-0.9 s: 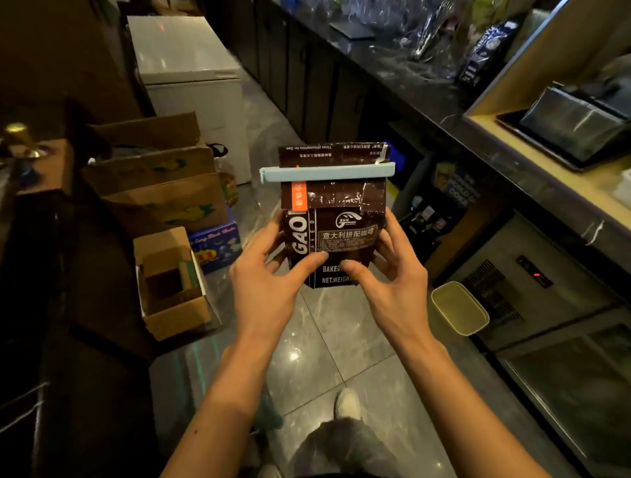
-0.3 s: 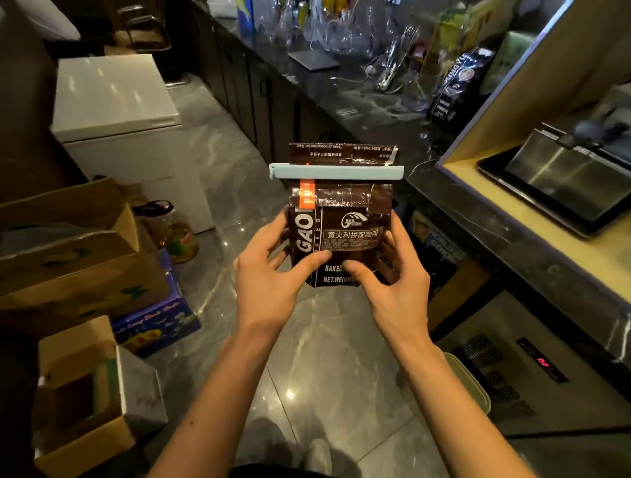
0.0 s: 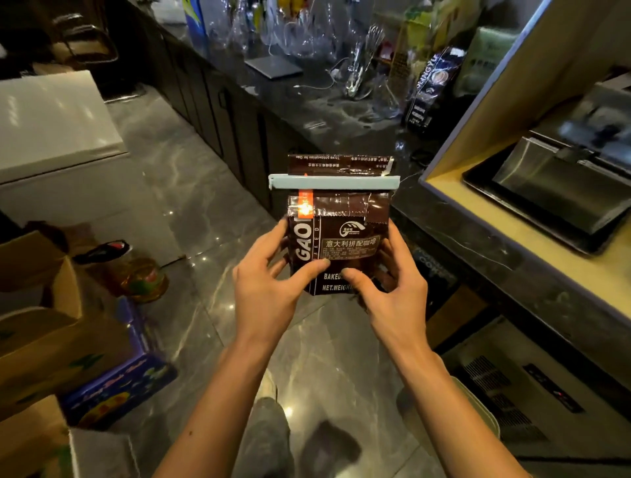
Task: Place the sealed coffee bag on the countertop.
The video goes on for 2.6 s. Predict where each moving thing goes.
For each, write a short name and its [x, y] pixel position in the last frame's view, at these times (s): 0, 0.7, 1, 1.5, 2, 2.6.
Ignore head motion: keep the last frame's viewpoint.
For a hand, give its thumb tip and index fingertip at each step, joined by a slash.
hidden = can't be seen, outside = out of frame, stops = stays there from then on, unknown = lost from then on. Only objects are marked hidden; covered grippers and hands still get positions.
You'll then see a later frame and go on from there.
brown coffee bag with light blue sealing clip: [338, 226] [343, 103] [377, 95] [410, 99] [412, 114] [412, 109]
left hand: [325, 255]/[292, 206] [330, 114]/[323, 91] [368, 104]/[362, 83] [398, 107]/[398, 95] [401, 116]/[403, 106] [405, 108]/[406, 99]
right hand: [343, 263]/[383, 210] [340, 129]/[369, 101] [374, 117]/[400, 94] [404, 115]/[428, 98] [405, 124]/[428, 119] [407, 118]/[430, 113]

